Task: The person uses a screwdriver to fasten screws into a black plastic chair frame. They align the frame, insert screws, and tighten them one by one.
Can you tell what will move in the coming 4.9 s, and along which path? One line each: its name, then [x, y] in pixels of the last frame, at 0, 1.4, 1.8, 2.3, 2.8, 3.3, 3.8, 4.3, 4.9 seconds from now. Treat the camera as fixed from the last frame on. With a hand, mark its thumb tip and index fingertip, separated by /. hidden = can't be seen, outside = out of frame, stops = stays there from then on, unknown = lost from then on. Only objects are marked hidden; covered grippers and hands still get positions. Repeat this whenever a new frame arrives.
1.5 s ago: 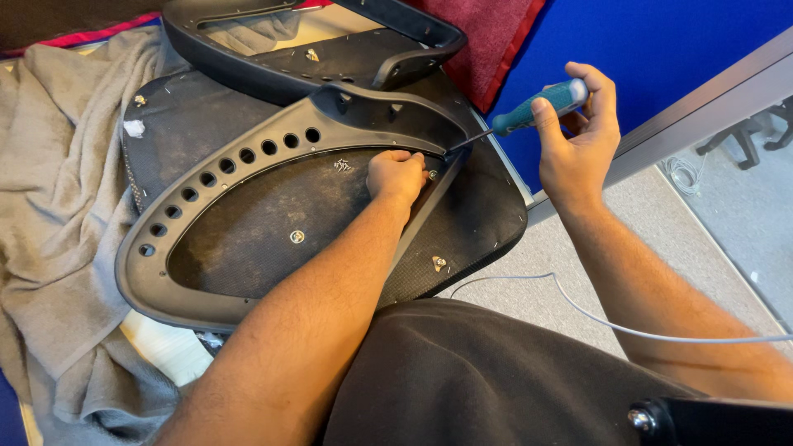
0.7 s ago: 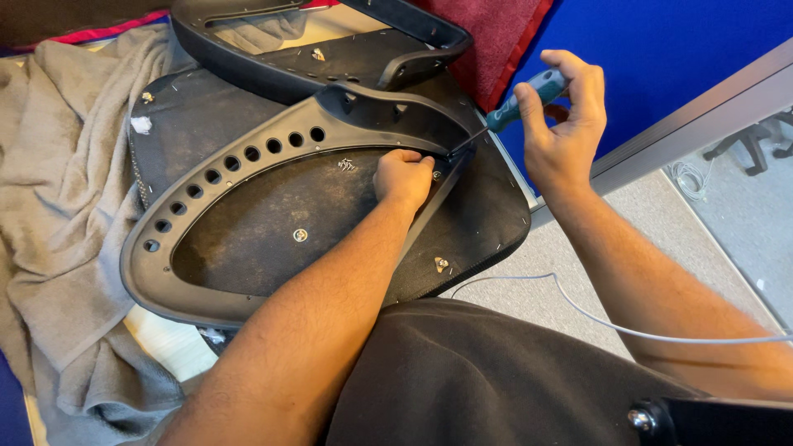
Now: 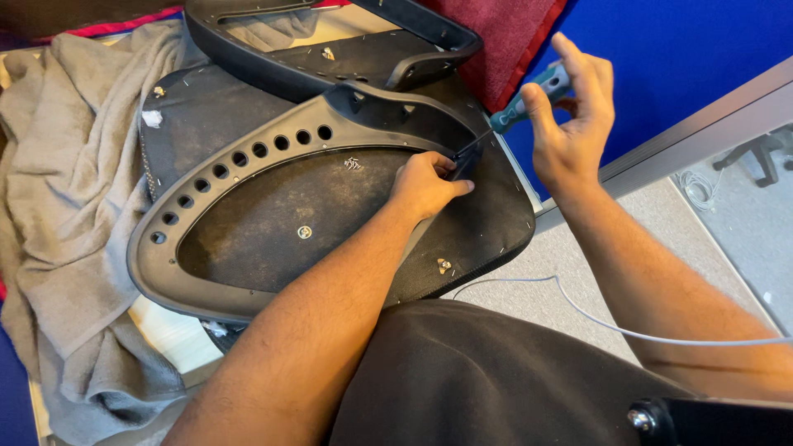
right hand: [525, 87]/[553, 41] [541, 79]/[569, 55] [538, 74]/[564, 30] [552, 67]/[560, 27] [553, 69]/[557, 61] [531, 56]/[544, 56] [534, 69]/[554, 59] [538, 67]/[553, 44] [541, 79]/[551, 60]

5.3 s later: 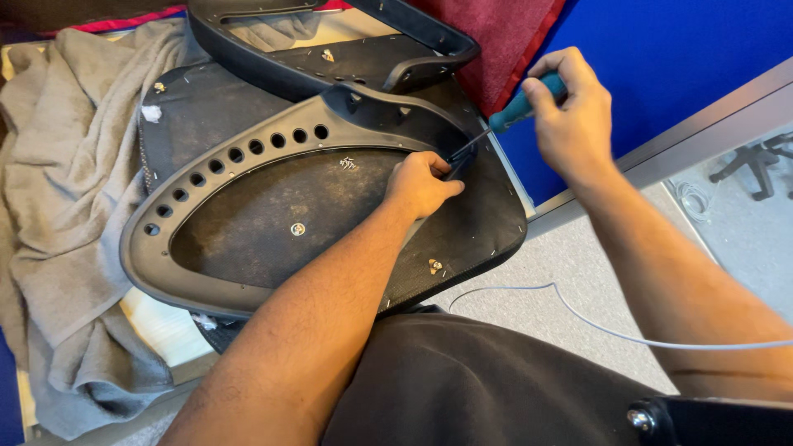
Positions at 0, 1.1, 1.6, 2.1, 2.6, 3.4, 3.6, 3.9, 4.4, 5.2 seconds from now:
teal-handled screwdriver: [512, 113] [510, 115] [502, 121] [507, 168] [513, 202] [536, 201] [538, 203] [528, 200] [483, 216] [501, 224]
black plastic armrest frame with a row of holes: [287, 126] [285, 135] [248, 184] [240, 172] [239, 178] [264, 175] stops
left hand: [460, 188]/[446, 172] [456, 201]/[435, 181] [377, 286]/[348, 279] [133, 270]/[90, 271] [134, 278]/[75, 288] [344, 171]/[343, 165] [341, 171]/[338, 169] [300, 219]/[301, 209] [327, 304]/[332, 293] [334, 302]/[338, 300]
right hand: [528, 84]/[538, 72] [523, 92]/[544, 59] [515, 107]/[542, 68] [521, 134]/[544, 89] [523, 164]/[539, 126] [558, 171]/[589, 139] [564, 172]/[590, 141] [556, 163]/[581, 129] [507, 177]/[523, 138] [529, 187]/[546, 153]

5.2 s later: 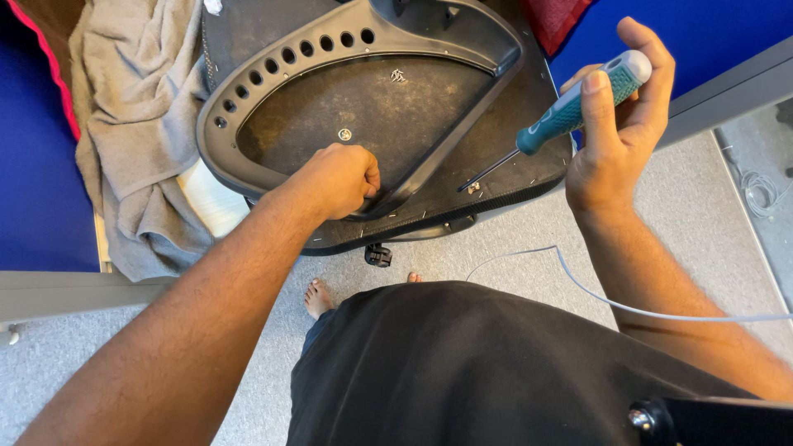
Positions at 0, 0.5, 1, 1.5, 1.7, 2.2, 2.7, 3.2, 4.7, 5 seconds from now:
teal-handled screwdriver: [555, 121] [557, 122] [555, 122] [579, 88] [535, 74] [392, 130] [398, 130] [380, 135] stops
right hand: [596, 76]/[625, 41] [596, 81]/[625, 43] [595, 80]/[621, 42] [630, 43]/[668, 8] [575, 33]/[605, 7] [387, 113]/[407, 53] [394, 117]/[418, 56] [373, 120]/[374, 60] [396, 119]/[391, 79] [388, 129]/[379, 90]

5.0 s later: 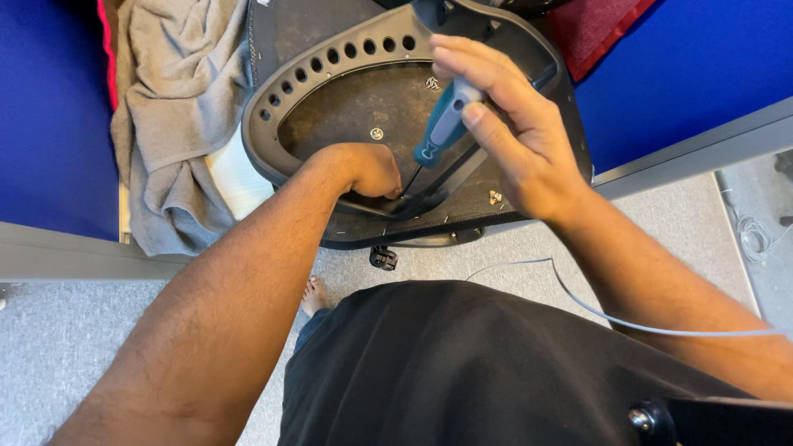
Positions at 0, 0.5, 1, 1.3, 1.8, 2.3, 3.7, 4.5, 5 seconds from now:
right hand: [448, 121]/[444, 82] [450, 118]/[441, 87] [446, 120]/[452, 67] [432, 121]/[442, 60] [445, 119]/[462, 60] [454, 124]/[463, 69] [462, 106]/[465, 39] [452, 131]/[442, 49] [456, 114]/[474, 35]

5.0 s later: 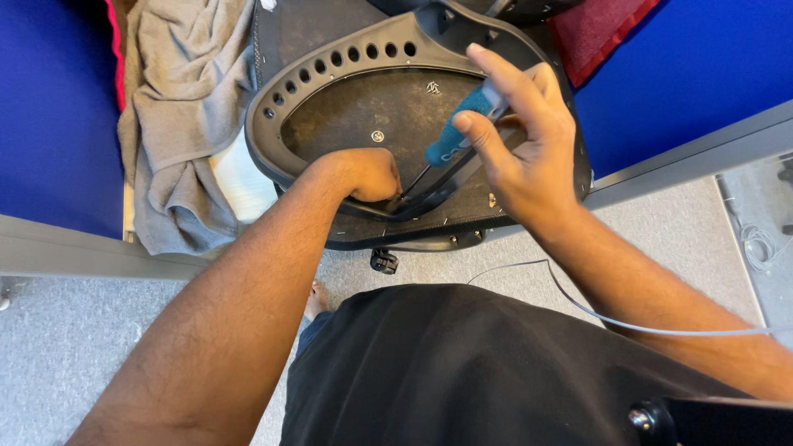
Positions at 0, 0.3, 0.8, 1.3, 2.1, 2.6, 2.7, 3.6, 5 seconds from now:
teal-handled screwdriver: [454, 135] [456, 144] [573, 103] [633, 116] [635, 110] [594, 103] [574, 99] [545, 84] [536, 91]
left hand: [385, 188]/[398, 198] [382, 192]/[397, 199] [389, 200]/[396, 198] [426, 85]/[426, 75] [428, 86]/[421, 77] [363, 138]/[362, 131] [339, 161]/[339, 155] [334, 187]/[338, 190] [332, 189]/[322, 195]
right hand: [462, 120]/[482, 46] [450, 138]/[477, 82] [619, 69]/[656, 39] [698, 83]/[716, 75] [695, 75]/[709, 65] [628, 57]/[654, 35] [598, 51]/[627, 27] [578, 32]/[606, 14] [575, 44]/[600, 20]

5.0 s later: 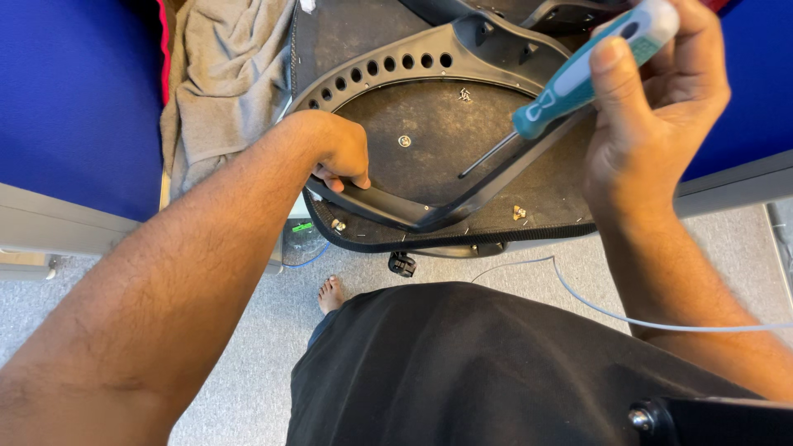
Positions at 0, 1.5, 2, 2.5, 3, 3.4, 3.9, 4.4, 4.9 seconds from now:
teal-handled screwdriver: [564, 94] [429, 120] [432, 121] [435, 123] [435, 122] [435, 127] [441, 134] [442, 142] [425, 131]
right hand: [604, 49]/[631, 27] [443, 100]/[463, 55] [449, 99]/[469, 61] [455, 102]/[476, 65] [455, 101]/[480, 63] [447, 106]/[479, 53] [470, 130]/[492, 70] [460, 127]/[479, 73] [444, 133]/[462, 69]

